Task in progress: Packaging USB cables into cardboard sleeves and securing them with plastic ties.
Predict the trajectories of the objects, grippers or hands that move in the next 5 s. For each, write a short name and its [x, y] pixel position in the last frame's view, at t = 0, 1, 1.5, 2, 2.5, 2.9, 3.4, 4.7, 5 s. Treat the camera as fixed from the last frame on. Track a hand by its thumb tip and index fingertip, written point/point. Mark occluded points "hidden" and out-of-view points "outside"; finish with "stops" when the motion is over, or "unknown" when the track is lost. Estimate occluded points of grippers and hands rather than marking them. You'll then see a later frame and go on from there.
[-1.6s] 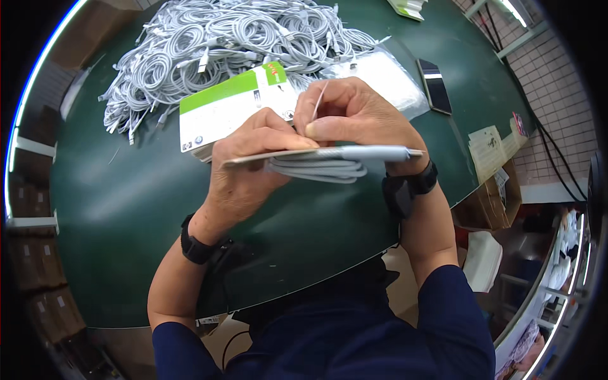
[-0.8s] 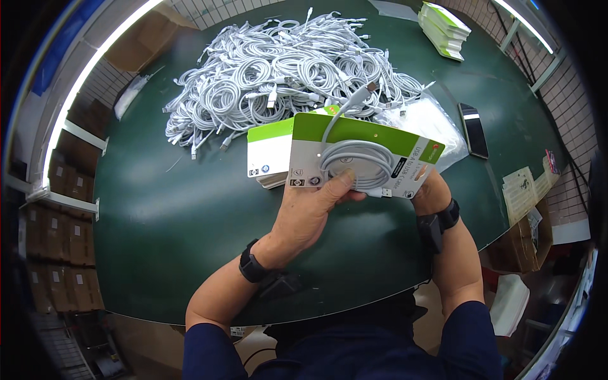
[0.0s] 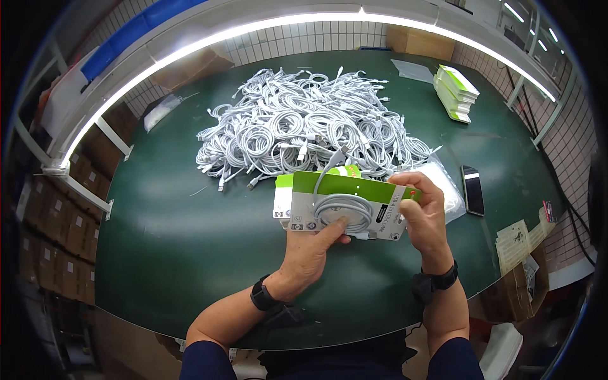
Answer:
green and white packaging card: [351, 204] [357, 228] [338, 232] [338, 235] [339, 233] [338, 231] [348, 230] [356, 243] [357, 244]
coiled white USB cable: [343, 213] [341, 238] [341, 235] [338, 237] [342, 237] [344, 235] [344, 237] [351, 252] [353, 253]
left hand: [342, 220]/[335, 198] [324, 236]/[331, 205] [323, 241]/[337, 213] [328, 243]/[330, 232] [328, 238]/[330, 233] [328, 238]/[331, 232] [326, 238]/[330, 233] [337, 250]/[338, 246] [337, 251]/[339, 247]
right hand: [401, 196]/[391, 179] [361, 222]/[362, 204] [350, 238]/[348, 221] [351, 238]/[353, 230] [352, 238]/[358, 231] [352, 236]/[353, 227] [388, 204]/[390, 195] [396, 194]/[399, 195] [393, 191]/[395, 195]

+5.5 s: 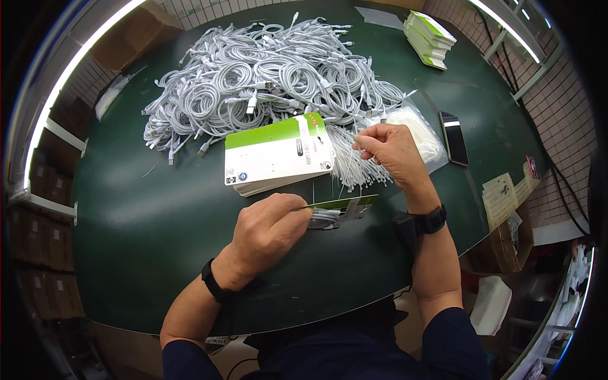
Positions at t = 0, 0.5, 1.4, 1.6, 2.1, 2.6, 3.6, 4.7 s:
green and white packaging card: [328, 208] [319, 199] [307, 187] [302, 183] [307, 182] [306, 188] hidden [307, 188]
coiled white USB cable: [323, 218] [312, 212] [297, 202] [297, 197] [301, 197] [299, 202] hidden [300, 202]
right hand: [358, 138]/[356, 144] [352, 145]/[354, 142] [304, 156]/[307, 148] [299, 147]/[302, 139] [299, 139]/[302, 134] [299, 150]/[302, 142] [282, 132]/[285, 128] [306, 127]/[307, 126]

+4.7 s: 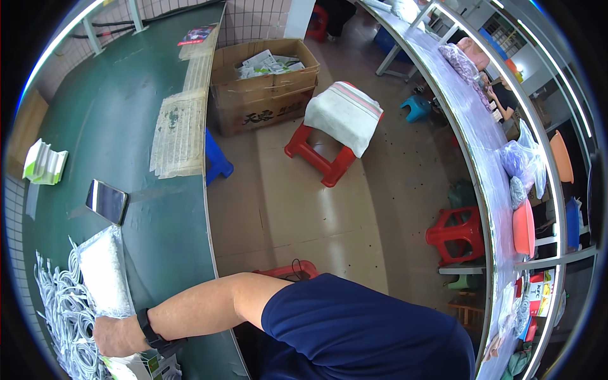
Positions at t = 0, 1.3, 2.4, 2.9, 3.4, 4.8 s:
green and white packaging card: [160, 366] [161, 352] [172, 377] [170, 376] hidden [174, 377]
white plastic zip tie: hidden hidden [159, 375] [155, 375] [154, 367] [133, 358]
right hand: [115, 348]/[115, 344] [99, 350]/[100, 348] [143, 375]/[140, 369] [135, 374]/[130, 370] [127, 361]/[126, 359] [114, 354]/[116, 349]

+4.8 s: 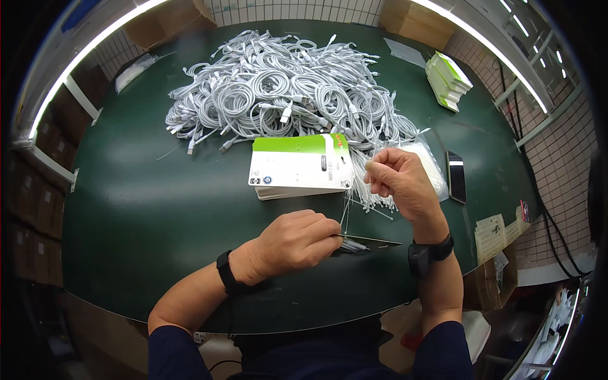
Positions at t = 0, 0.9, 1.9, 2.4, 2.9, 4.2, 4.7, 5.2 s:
green and white packaging card: [350, 237] [351, 234] [349, 236] [348, 236] [349, 235] [351, 238] [351, 245] [331, 240]
coiled white USB cable: [351, 246] [350, 241] [349, 243] [349, 243] [349, 242] [351, 245] [347, 248] [331, 240]
white plastic zip tie: [359, 185] [349, 214] [344, 217] [343, 217] [342, 218] [344, 265] [340, 229] [335, 193]
left hand: [331, 244]/[335, 239] [330, 240]/[333, 235] [328, 242]/[330, 238] [327, 241]/[328, 237] [328, 239]/[329, 237] [331, 239]/[331, 241] [327, 240]/[329, 240] [317, 228]/[321, 220]
right hand: [367, 162]/[369, 166] [346, 192]/[351, 198] [342, 197]/[348, 204] [342, 198]/[348, 203] [338, 205]/[344, 208] [340, 224]/[335, 224] [344, 226]/[336, 223] [344, 229]/[339, 206]

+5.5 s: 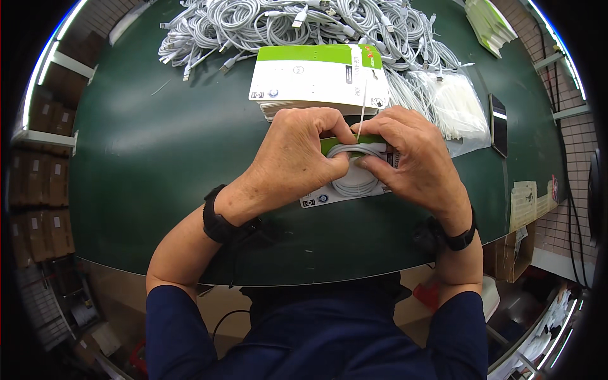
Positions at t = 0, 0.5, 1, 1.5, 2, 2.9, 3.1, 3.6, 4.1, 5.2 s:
white plastic zip tie: [362, 114] [372, 121] [369, 104] [369, 103] [370, 107] [362, 164] [365, 147] [369, 146] [361, 143] [371, 141]
left hand: [337, 156]/[343, 146] [341, 157]/[345, 147] [342, 155]/[347, 143] [341, 154]/[347, 144] [343, 159]/[347, 149] [340, 151]/[346, 138] [338, 149]/[347, 135] [335, 146]/[346, 134] [337, 142]/[345, 132] [332, 140]/[346, 129]
right hand: [368, 161]/[363, 132] [360, 136]/[364, 131] [356, 116]/[373, 114] [356, 108]/[373, 108] [357, 113]/[372, 111] [371, 183]/[360, 167] [367, 178]/[361, 164] [367, 161]/[364, 136] [369, 160]/[363, 146] [370, 163]/[372, 165]

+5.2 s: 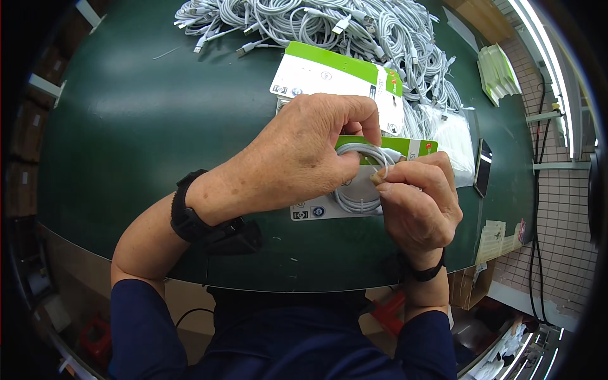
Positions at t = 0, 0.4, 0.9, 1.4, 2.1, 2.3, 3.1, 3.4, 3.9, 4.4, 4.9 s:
green and white packaging card: [361, 179] [359, 179] [352, 185] [355, 184] [391, 201] [387, 198] [377, 207] [375, 203] [382, 141] [378, 140] [374, 137]
coiled white USB cable: [360, 178] [358, 178] [350, 179] [351, 182] [374, 204] [370, 200] [358, 202] [367, 200] [370, 157] [367, 153] [359, 151]
white plastic zip tie: [384, 163] [377, 160] [368, 162] [369, 162] [370, 189] [370, 187] [372, 164] [369, 162] [371, 131] hidden hidden
left hand: [345, 153]/[362, 147] [348, 156]/[363, 150] [346, 162]/[360, 154] [346, 162]/[362, 156] [352, 178]/[377, 174] [348, 178]/[373, 173] [338, 186]/[374, 182] [349, 204]/[370, 187] [364, 151]/[377, 120] [361, 140]/[364, 119] [360, 135]/[361, 118]
right hand: [376, 184]/[384, 187] [374, 177]/[376, 177] [365, 176]/[366, 174] [363, 176]/[364, 170] [381, 217]/[376, 153] [405, 223]/[373, 165] [383, 159]/[383, 156] [384, 157]/[382, 153] [439, 131]/[440, 124] [388, 142]/[402, 127] [380, 140]/[389, 131]

